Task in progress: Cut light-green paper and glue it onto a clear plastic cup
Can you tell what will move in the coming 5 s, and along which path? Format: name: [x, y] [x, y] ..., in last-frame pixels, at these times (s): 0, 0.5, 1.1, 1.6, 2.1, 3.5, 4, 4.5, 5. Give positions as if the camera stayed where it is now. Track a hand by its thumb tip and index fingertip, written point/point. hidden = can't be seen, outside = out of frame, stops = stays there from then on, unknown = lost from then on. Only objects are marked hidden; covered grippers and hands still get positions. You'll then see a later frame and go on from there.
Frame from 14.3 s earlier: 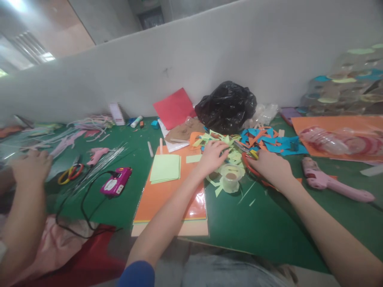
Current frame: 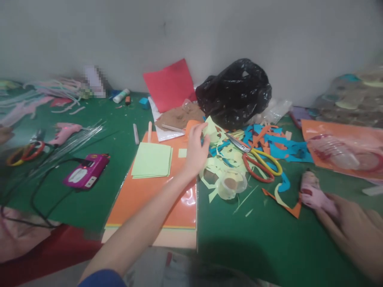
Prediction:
light-green paper cutout: [210, 129] [208, 122] [255, 176] [235, 177] [229, 180] [226, 176] [228, 177] [228, 177] [243, 190]
left hand: [208, 134]/[210, 125] [211, 126]/[197, 112] [232, 164]/[226, 177] [220, 173]/[206, 187] [217, 177]/[204, 189] [190, 162]/[193, 172] [190, 163]/[189, 165] [192, 164]/[193, 165] [242, 226]/[254, 194]

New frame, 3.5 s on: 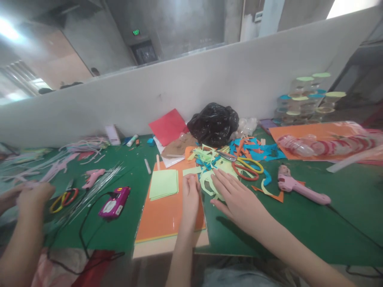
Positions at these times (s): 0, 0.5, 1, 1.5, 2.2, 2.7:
left hand: [192, 174]/[196, 182] [192, 175]/[192, 177] [194, 176]/[195, 177] [231, 205]/[230, 181] [233, 197]/[237, 182] [224, 191]/[231, 182]
right hand: [212, 199]/[211, 178] [211, 200]/[213, 176] [214, 195]/[216, 175] [244, 165]/[245, 159] [245, 167]/[245, 166] [248, 165]/[241, 154]

